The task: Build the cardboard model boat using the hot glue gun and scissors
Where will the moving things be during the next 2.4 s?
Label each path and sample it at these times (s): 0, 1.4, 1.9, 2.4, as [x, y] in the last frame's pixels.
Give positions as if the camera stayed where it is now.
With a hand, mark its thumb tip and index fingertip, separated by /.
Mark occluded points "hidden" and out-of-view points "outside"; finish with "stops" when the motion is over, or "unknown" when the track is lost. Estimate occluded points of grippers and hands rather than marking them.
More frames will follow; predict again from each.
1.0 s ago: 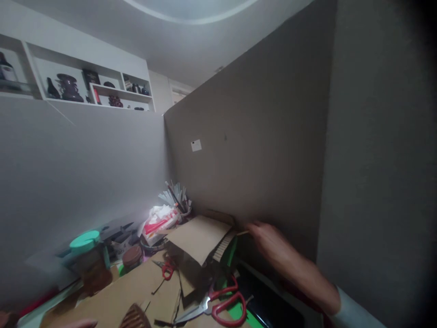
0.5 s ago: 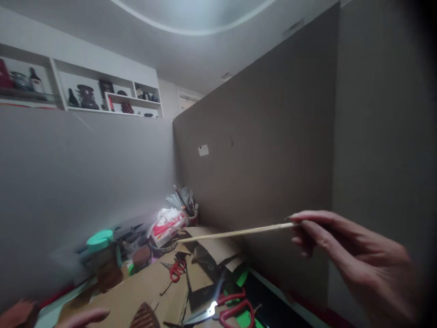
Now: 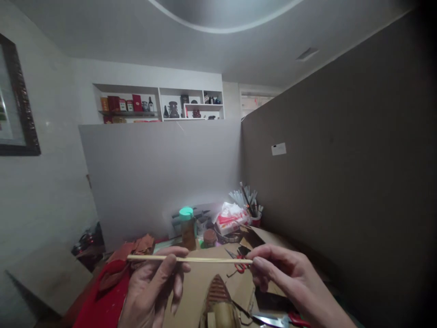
thin wooden stick: [190, 260] [190, 267] [192, 269] [195, 270]
left hand: [180, 254]/[185, 253] [211, 271]/[209, 291] [206, 274]/[204, 288] [210, 273]/[206, 300]
right hand: [250, 256]/[246, 265] [239, 321]/outside outside outside

